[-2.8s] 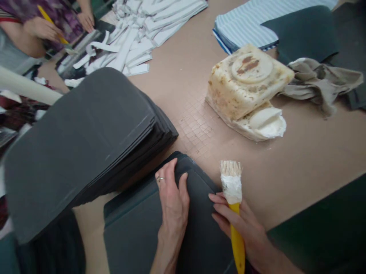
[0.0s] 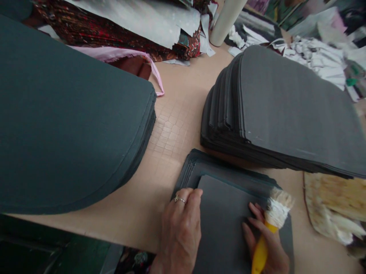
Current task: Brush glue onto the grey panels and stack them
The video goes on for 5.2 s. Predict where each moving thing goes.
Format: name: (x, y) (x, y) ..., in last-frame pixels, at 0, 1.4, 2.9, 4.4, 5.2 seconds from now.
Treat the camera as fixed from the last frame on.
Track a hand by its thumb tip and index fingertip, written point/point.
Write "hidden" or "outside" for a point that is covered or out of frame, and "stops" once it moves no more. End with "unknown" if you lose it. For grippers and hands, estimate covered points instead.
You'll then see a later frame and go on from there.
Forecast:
yellow-handled glue brush: (271, 228) (245, 205) (240, 206) (316, 255) (275, 221)
left hand: (193, 202)/(203, 192) (195, 198)/(206, 193) (196, 194)/(206, 192) (219, 204)/(230, 192) (243, 217)/(251, 192)
right hand: (243, 223)/(248, 211) (224, 204)/(223, 199) (222, 201)/(220, 197) (294, 245)/(294, 239) (260, 217)/(259, 210)

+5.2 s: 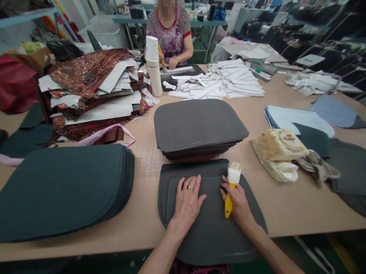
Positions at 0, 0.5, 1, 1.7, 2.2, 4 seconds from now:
yellow-handled glue brush: (231, 189) (232, 188) (221, 186) (238, 188) (223, 192) (176, 208)
dark green fabric panel: (62, 190) (62, 190) (62, 190) (62, 190) (62, 190) (115, 224)
left hand: (204, 195)/(202, 177) (176, 191)/(175, 179) (195, 192)/(192, 176) (197, 192)/(196, 176) (193, 197)/(192, 182) (87, 256)/(99, 223)
right hand: (222, 191)/(220, 186) (223, 191)/(221, 186) (214, 190)/(211, 185) (235, 190)/(230, 186) (216, 198)/(212, 192) (169, 225)/(160, 213)

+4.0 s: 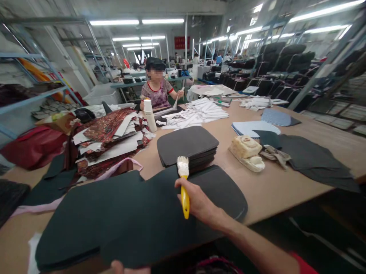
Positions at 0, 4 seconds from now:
yellow-handled glue brush: (184, 186) (280, 160)
dark green fabric panel: (148, 217) (210, 185)
right hand: (183, 197)/(176, 190) (278, 157)/(276, 159)

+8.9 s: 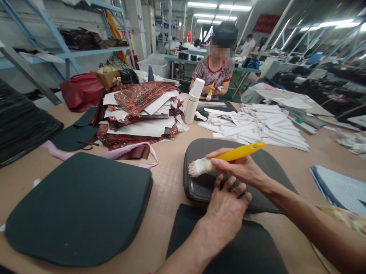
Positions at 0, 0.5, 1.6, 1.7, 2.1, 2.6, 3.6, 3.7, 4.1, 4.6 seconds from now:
yellow-handled glue brush: (223, 158) (213, 150) (239, 123) (248, 124) (285, 133) (307, 141) outside outside outside (247, 206)
left hand: (244, 203)/(251, 199) (248, 204)/(249, 197) (249, 196)/(249, 192) (248, 198)/(249, 191) (234, 194)/(244, 191) (228, 189)/(246, 190) (236, 191)/(251, 190) (238, 192)/(252, 191) (205, 170)/(214, 158) (189, 172)/(200, 159)
right hand: (212, 166)/(208, 163) (203, 153)/(201, 154) (232, 127)/(227, 126) (242, 127)/(236, 126) (278, 134)/(269, 134) (300, 138)/(292, 141) (353, 209)/(342, 203) outside/(353, 219) outside/(345, 221) (233, 197)/(226, 198)

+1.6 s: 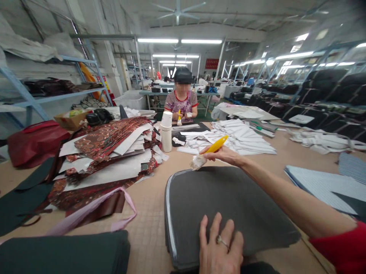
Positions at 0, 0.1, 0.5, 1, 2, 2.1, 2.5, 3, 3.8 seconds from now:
yellow-handled glue brush: (209, 151) (217, 150) (251, 152) (270, 158) outside outside outside outside (337, 255)
left hand: (243, 243)/(241, 235) (243, 244)/(241, 234) (229, 241)/(237, 233) (220, 236)/(238, 231) (228, 238)/(243, 231) (230, 239)/(245, 232) (183, 227)/(192, 203) (166, 232)/(179, 206) (170, 233)/(180, 206)
right hand: (204, 157)/(201, 155) (213, 155)/(209, 154) (246, 155)/(239, 154) (263, 156)/(259, 159) (338, 229)/(326, 222) (360, 253)/(345, 241) outside/(339, 258) (218, 273)/(214, 267) (304, 244)/(303, 253)

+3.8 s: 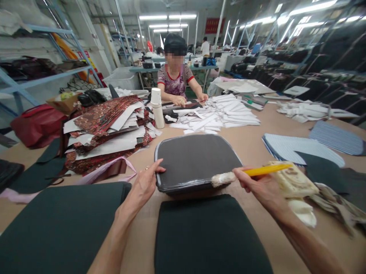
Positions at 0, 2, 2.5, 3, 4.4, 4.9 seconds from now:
yellow-handled glue brush: (250, 173) (304, 165) (284, 168) (282, 161) (297, 258) (289, 256)
grey rounded panel: (198, 160) (198, 160) (201, 147) (216, 125) (213, 255) (215, 256)
left hand: (154, 174)/(162, 160) (155, 185)/(175, 171) (163, 149)/(163, 147) (184, 94)/(170, 87) (172, 270)/(149, 232) (175, 264)/(154, 230)
right hand: (234, 170)/(236, 176) (289, 157)/(279, 152) (263, 167)/(263, 159) (261, 158)/(265, 143) (274, 262)/(272, 230) (271, 261)/(267, 232)

